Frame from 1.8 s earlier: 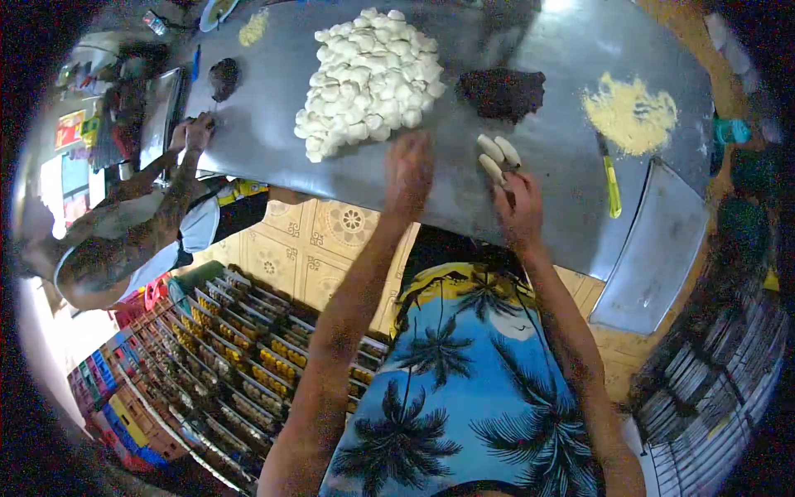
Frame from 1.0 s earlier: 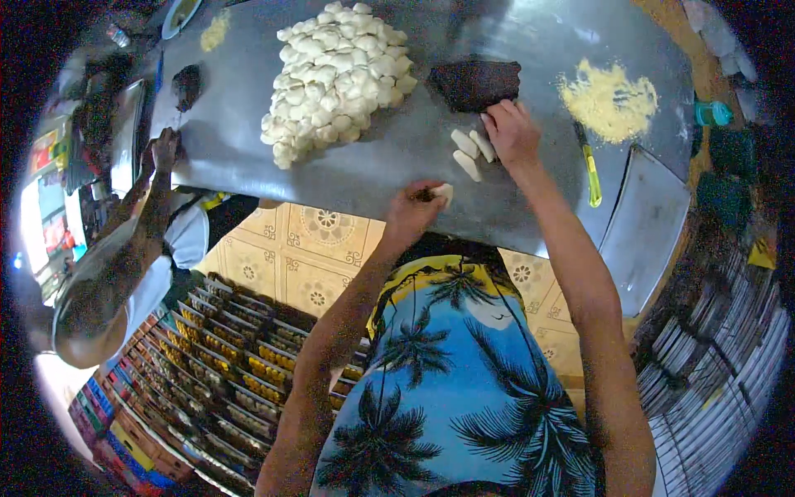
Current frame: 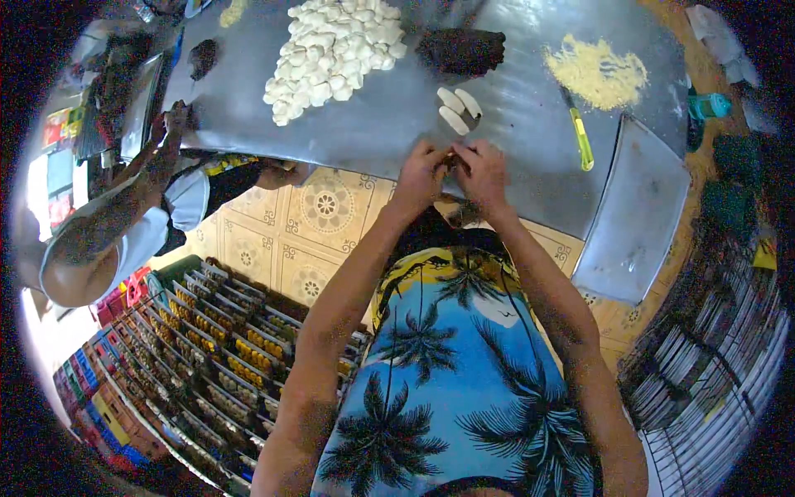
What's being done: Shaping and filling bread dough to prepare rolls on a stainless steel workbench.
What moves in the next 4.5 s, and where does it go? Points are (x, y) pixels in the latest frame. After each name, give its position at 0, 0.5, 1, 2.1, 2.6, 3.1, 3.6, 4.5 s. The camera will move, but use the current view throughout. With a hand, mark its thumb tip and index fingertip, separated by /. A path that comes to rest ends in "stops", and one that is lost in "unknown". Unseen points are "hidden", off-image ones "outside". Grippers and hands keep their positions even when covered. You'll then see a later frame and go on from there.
white dough piece: (450, 158) (450, 158) (453, 167) (471, 124) stops
white dough piece: hidden hidden hidden hidden (398, 105) (462, 163) (453, 156) (454, 167)
pinch of dark filling: hidden hidden hidden hidden hidden (505, 97) (459, 158) hidden
left hand: (447, 171)/(449, 151) (445, 165)/(446, 149) (447, 178)/(447, 159) (369, 63)/(366, 52) (403, 118)/(401, 101) (459, 173)/(460, 168) (453, 162)/(451, 151) (448, 170)/(449, 150)
right hand: (460, 162)/(460, 151) (458, 171)/(457, 152) (462, 178)/(461, 162) (501, 138)/(504, 132) (506, 76)/(501, 57) (508, 104)/(508, 102) (468, 183)/(461, 159) (458, 168)/(455, 153)

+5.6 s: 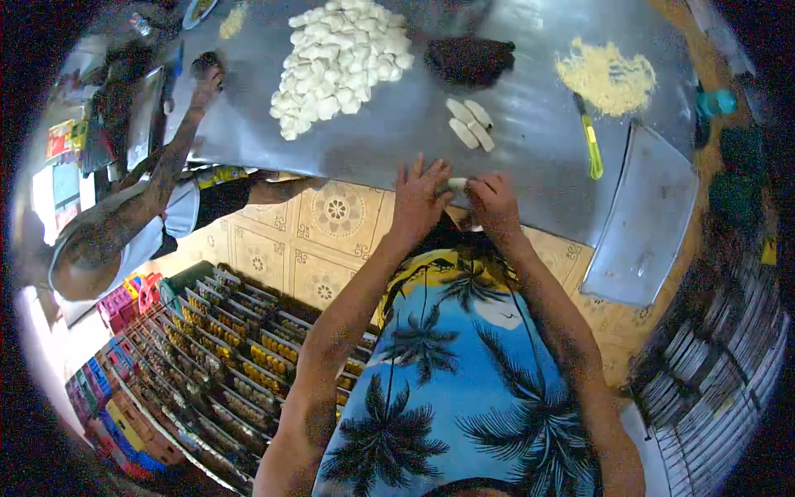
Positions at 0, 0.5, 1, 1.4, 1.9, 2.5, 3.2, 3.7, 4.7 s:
white dough piece: (457, 184) (465, 153) stops
white dough piece: hidden hidden (379, 116) (453, 192) (465, 177) (462, 181) (466, 184) (465, 187) (485, 156)
pinch of dark filling: hidden hidden hidden (512, 66) (468, 179) hidden hidden hidden hidden
left hand: (448, 191)/(448, 170) (325, 97)/(316, 83) (386, 124)/(380, 108) (452, 196)/(453, 189) (468, 181)/(467, 178) (457, 189)/(457, 165) (459, 189)/(458, 170) (458, 196)/(459, 178) (335, 113)/(335, 103)
right hand: (470, 185)/(470, 175) (497, 158)/(503, 150) (517, 80)/(518, 62) (518, 76)/(517, 67) (469, 204)/(471, 178) (470, 188)/(471, 175) (473, 187)/(471, 171) (477, 192)/(473, 180) (509, 168)/(510, 165)

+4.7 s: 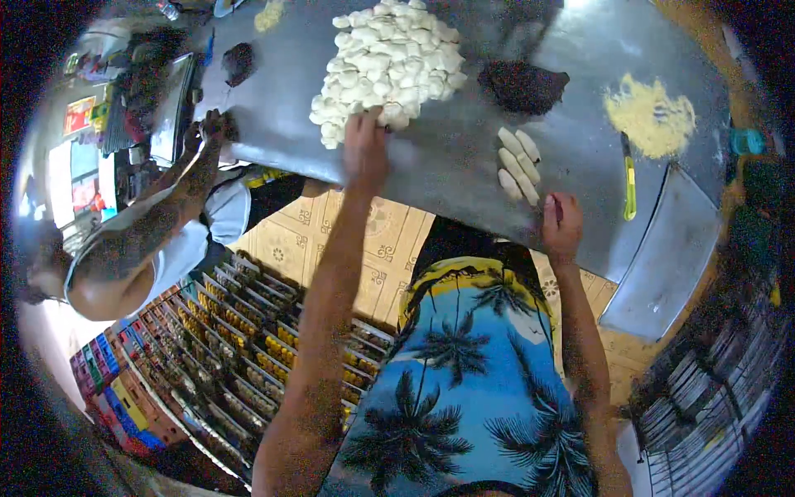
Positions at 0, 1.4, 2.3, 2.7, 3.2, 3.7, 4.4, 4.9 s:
white dough piece: hidden (498, 207) (450, 182) (453, 186) (455, 194) (458, 192) (448, 197) (438, 129)
pinch of dark filling: hidden (525, 209) (457, 180) hidden hidden hidden hidden hidden
left hand: (380, 125)/(380, 115) (493, 207)/(491, 203) (453, 183)/(454, 180) (448, 187)/(445, 175) (447, 197)/(449, 176) (446, 193)/(445, 169) (445, 204)/(444, 185) (435, 216)/(432, 186)
right hand: (549, 201)/(550, 197) (529, 223)/(527, 209) (463, 203)/(454, 179) (461, 195)/(455, 177) (462, 194)/(457, 178) (463, 195)/(461, 181) (460, 205)/(456, 194) (449, 146)/(447, 129)

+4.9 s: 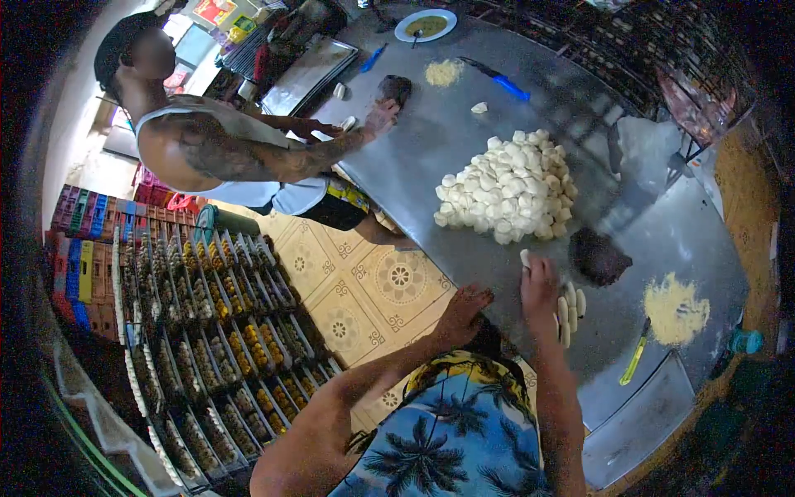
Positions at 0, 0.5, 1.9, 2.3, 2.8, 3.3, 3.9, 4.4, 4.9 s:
yellow-green utility knife: (636, 354) (636, 354) (569, 339) (563, 346) (563, 336) (566, 346) (561, 347) (549, 345) (548, 342)
left hand: (480, 320)/(493, 296) (503, 315)/(506, 286) (563, 320)/(577, 294) (563, 324)/(577, 306) (565, 315)/(578, 297) (561, 318)/(575, 301) (557, 319)/(569, 301) (550, 322)/(562, 306) (553, 306)/(564, 288)
right hand: (524, 273)/(530, 260) (613, 350)/(621, 345) (563, 343)/(581, 322) (557, 352)/(574, 329) (562, 339)/(577, 315) (560, 345)/(574, 325) (552, 355)/(567, 327) (545, 350)/(563, 325) (550, 330)/(566, 307)

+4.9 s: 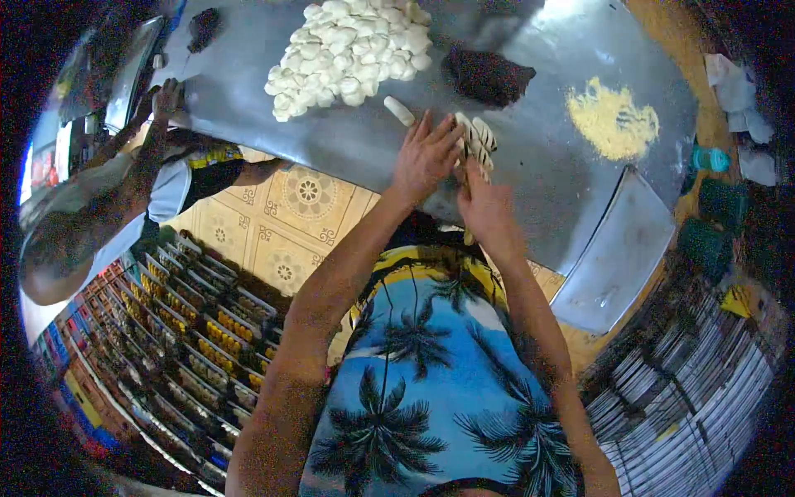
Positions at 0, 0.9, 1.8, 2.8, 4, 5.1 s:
batch of filled dough rolls: (475, 143) (475, 143) (472, 143) (593, 106) (640, 212) (638, 212)
white dough piece: (399, 111) (399, 111) (399, 111) (399, 111) (399, 111) (438, 109)
yellow-green utility knife: (466, 193) (454, 190) (566, 212) stops
left hand: (456, 150)/(461, 125) (448, 158)/(452, 134) (459, 159)/(481, 119) (577, 126)/(599, 117) (613, 197)/(622, 180) (368, 104)/(365, 88)
right hand: (464, 178)/(472, 146) (454, 200)/(464, 160) (460, 164)/(486, 136) (544, 237)/(559, 230) (604, 226)/(611, 218) (454, 125)/(461, 117)

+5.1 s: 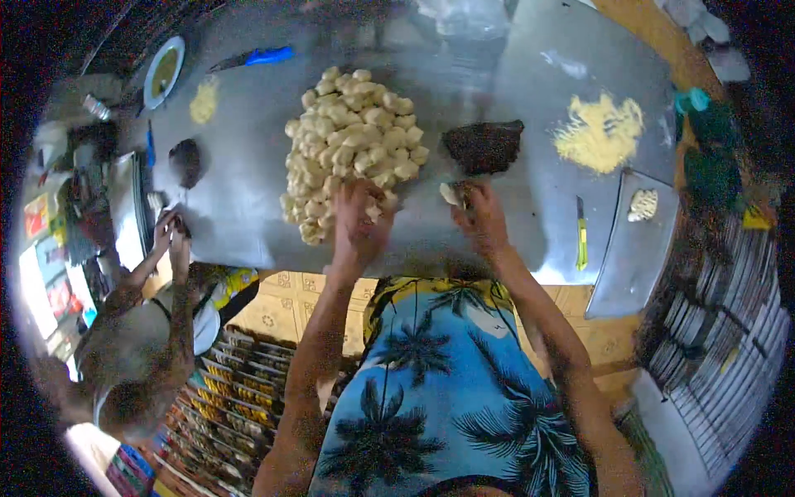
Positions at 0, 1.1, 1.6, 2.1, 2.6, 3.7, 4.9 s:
white dough piece: (371, 209) (476, 223) (479, 224) (475, 225) (478, 226) (468, 185) (464, 188)
left hand: (385, 207)/(376, 192) (481, 224)/(474, 217) (479, 229)/(473, 217) (474, 236)/(472, 214) (473, 237)/(471, 218) (444, 245)/(442, 228) (464, 238)/(460, 235)
right hand: (465, 198)/(468, 186) (500, 234)/(499, 223) (491, 227)/(487, 217) (486, 232)/(482, 218) (488, 233)/(484, 218) (474, 203)/(479, 189) (508, 183)/(510, 186)

